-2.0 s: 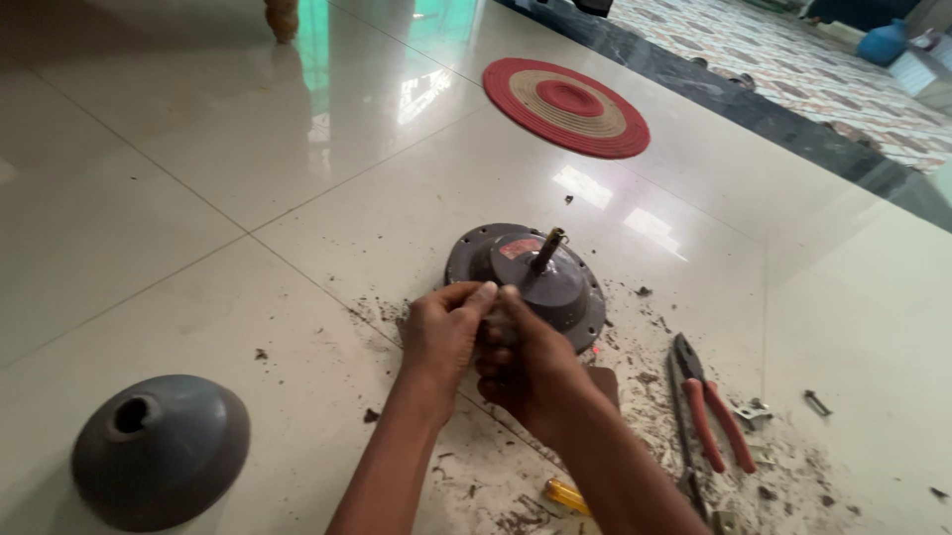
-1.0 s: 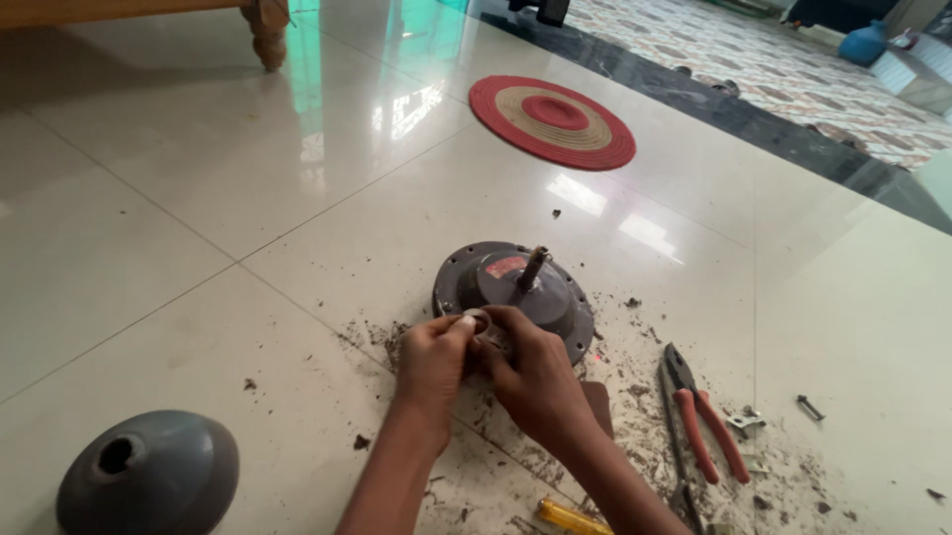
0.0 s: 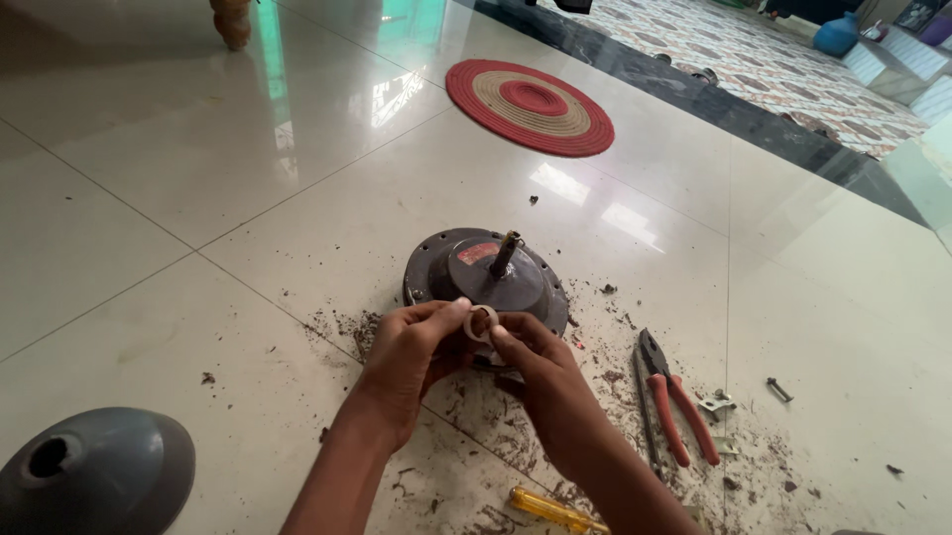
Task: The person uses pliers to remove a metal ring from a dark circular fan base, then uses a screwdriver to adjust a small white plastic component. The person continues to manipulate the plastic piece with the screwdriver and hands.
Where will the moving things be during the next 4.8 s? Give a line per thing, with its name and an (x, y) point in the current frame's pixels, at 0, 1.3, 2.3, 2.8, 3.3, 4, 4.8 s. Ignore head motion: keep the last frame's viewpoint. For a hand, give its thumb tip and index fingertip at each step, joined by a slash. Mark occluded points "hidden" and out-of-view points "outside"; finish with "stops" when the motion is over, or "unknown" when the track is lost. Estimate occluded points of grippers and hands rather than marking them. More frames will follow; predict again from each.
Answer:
small white plastic connector with ring: (480, 325) (470, 336) (490, 327) (486, 325) (478, 321) (441, 319) (457, 332)
yellow-handled screwdriver: (553, 511) (553, 511) (553, 511) (553, 511) (526, 502) (533, 391) (495, 375)
left hand: (464, 309)/(486, 323) (463, 315)/(476, 317) (478, 340)/(501, 313) (476, 338)/(494, 312) (467, 330)/(481, 308) (456, 315)/(444, 325) (439, 324)/(459, 337)
right hand: (500, 330)/(483, 330) (499, 323)/(478, 332) (511, 303)/(500, 324) (505, 309)/(493, 327) (525, 497)/(531, 480) (553, 398)/(550, 405) (507, 395)/(488, 405)

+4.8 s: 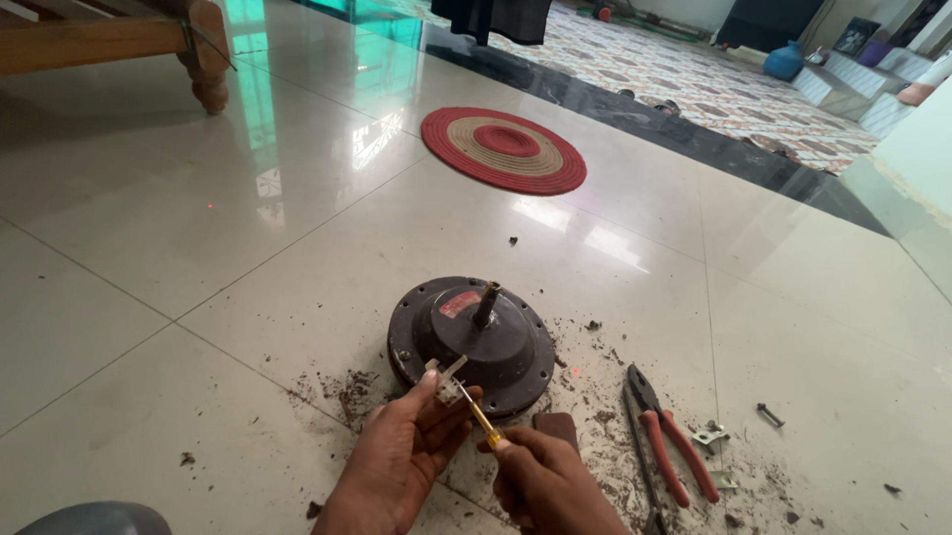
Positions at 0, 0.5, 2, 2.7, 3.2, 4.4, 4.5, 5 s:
small white plastic connector with ring: (446, 379) (451, 380) (463, 378) (466, 383) (453, 379) (460, 382) (461, 388) (453, 383)
yellow-handled screwdriver: (486, 425) (513, 452) (506, 420) (520, 439) (509, 418) (482, 402) (478, 410) (526, 433)
left hand: (428, 373)/(449, 384) (437, 367)/(436, 392) (451, 361)/(463, 369) (458, 363)/(462, 362) (442, 357)/(473, 375) (456, 372)/(471, 371) (459, 375)/(463, 370) (447, 364)/(458, 367)
right hand: (502, 441)/(483, 452) (533, 463)/(510, 477) (518, 441)/(505, 450) (515, 441)/(506, 451) (510, 411)/(482, 423) (515, 453)/(513, 435) (498, 463)/(504, 441) (531, 430)/(507, 420)

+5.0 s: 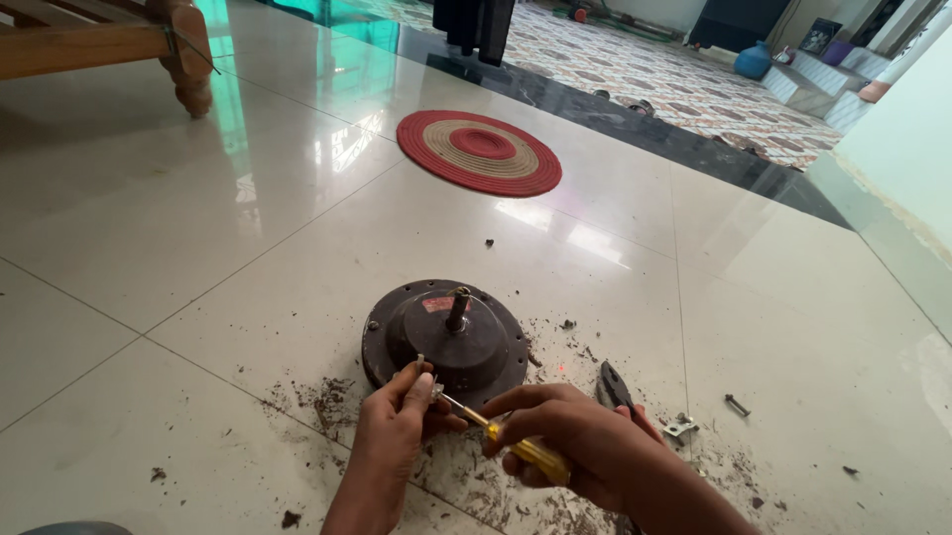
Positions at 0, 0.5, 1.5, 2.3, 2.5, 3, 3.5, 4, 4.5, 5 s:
small white plastic connector with ring: (433, 386) (439, 387) (439, 384) (422, 369) (421, 368) (411, 363) stops
yellow-handled screwdriver: (501, 434) (495, 412) (480, 409) (482, 411) (477, 412) (467, 411) (464, 405) stops
left hand: (426, 368)/(438, 370) (431, 372)/(453, 380) (432, 371)/(451, 370) (414, 362)/(415, 344) (414, 361)/(416, 344) (401, 355)/(410, 340) (400, 348)/(405, 333) stops
right hand: (510, 430)/(487, 421) (507, 434)/(506, 423) (492, 426)/(498, 429) (499, 403)/(499, 420) (496, 406)/(473, 427) (482, 403)/(462, 425) (480, 397)/(468, 414) (477, 398)/(456, 415) (476, 399)/(460, 415) (473, 396)/(465, 414)

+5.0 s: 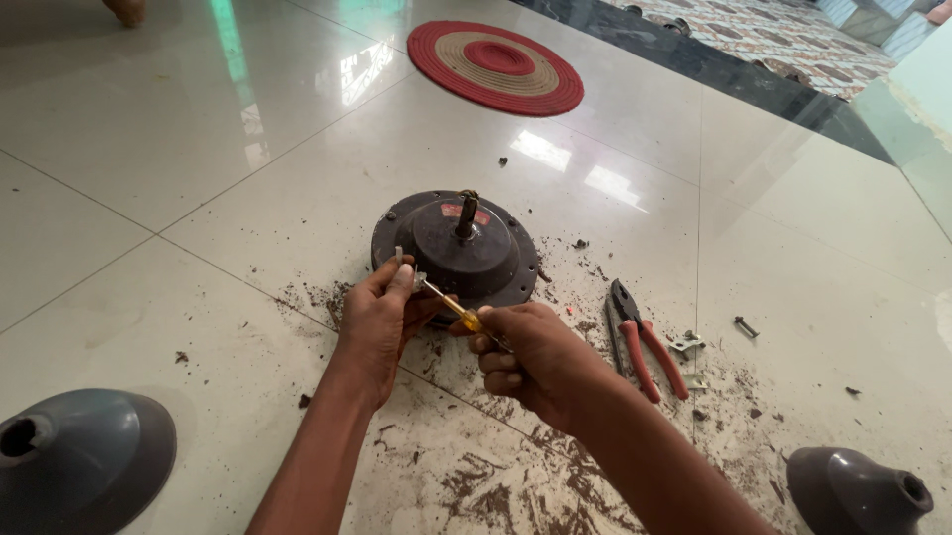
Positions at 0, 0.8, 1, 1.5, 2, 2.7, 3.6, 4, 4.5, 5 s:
yellow-handled screwdriver: (467, 317) (452, 313) (450, 310) (464, 330) (462, 331) (462, 331) (464, 324) (458, 319) (445, 300) (450, 304)
right hand: (481, 311)/(473, 327) (454, 324)/(460, 318) (461, 328)/(462, 327) (480, 321)/(476, 333) (480, 322)/(457, 339) (481, 323)/(454, 339) (480, 315)/(457, 330) (468, 313)/(474, 319) (459, 316)/(463, 326) (454, 317)/(459, 312)

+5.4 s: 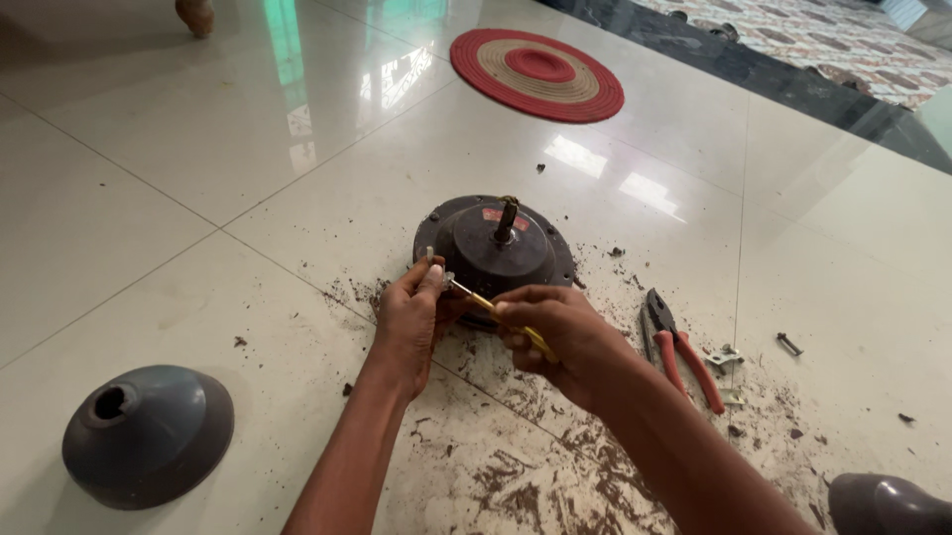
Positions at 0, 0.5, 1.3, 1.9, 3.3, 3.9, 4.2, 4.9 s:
small white plastic connector with ring: (445, 276) (445, 280) (375, 308) (378, 294) (379, 302) (400, 311) stops
yellow-handled screwdriver: (494, 311) (473, 302) (406, 325) (408, 311) (408, 325) (438, 346) (441, 355) (432, 329)
left hand: (436, 268)/(449, 258) (436, 269)/(451, 261) (367, 299)/(380, 287) (373, 288)/(384, 281) (369, 292)/(374, 282) (391, 301)/(403, 292) stops
right hand: (496, 312)/(494, 311) (497, 320)/(480, 317) (420, 335)/(415, 347) (420, 310)/(418, 325) (416, 332)/(410, 338) (441, 356)/(418, 339) (442, 342)/(429, 346) (454, 327)/(437, 324)

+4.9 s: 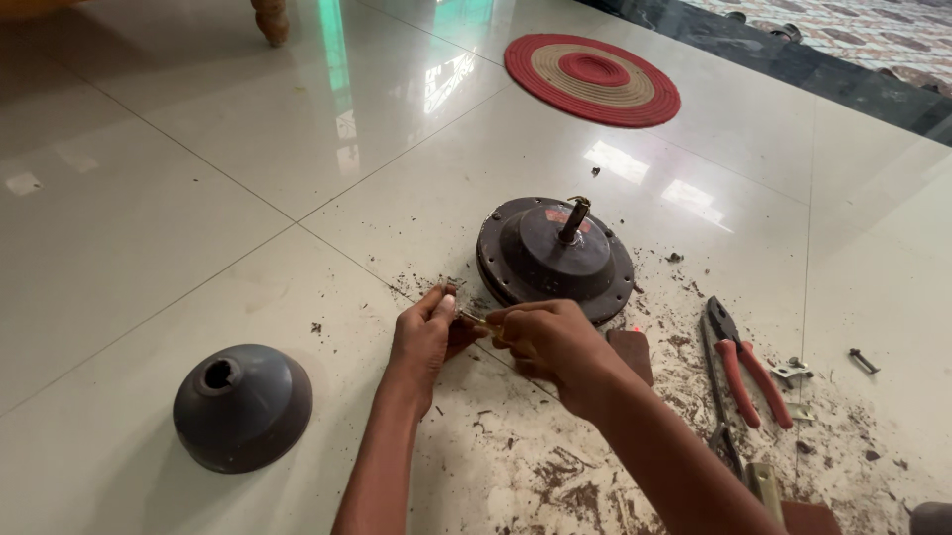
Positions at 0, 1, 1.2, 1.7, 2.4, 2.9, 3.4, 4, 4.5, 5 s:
yellow-handled screwdriver: (483, 327) (501, 342) (488, 326) (488, 331) (485, 333) (484, 331) (482, 334) (485, 334) (493, 348) (488, 329)
right hand: (505, 326)/(488, 322) (502, 337)/(488, 335) (510, 341)/(500, 329) (499, 347)/(504, 350) (500, 346)/(498, 347) (498, 342)/(500, 345) (490, 347)/(494, 352) (490, 342)/(494, 345) (487, 338)/(482, 340) (517, 341)/(508, 337)

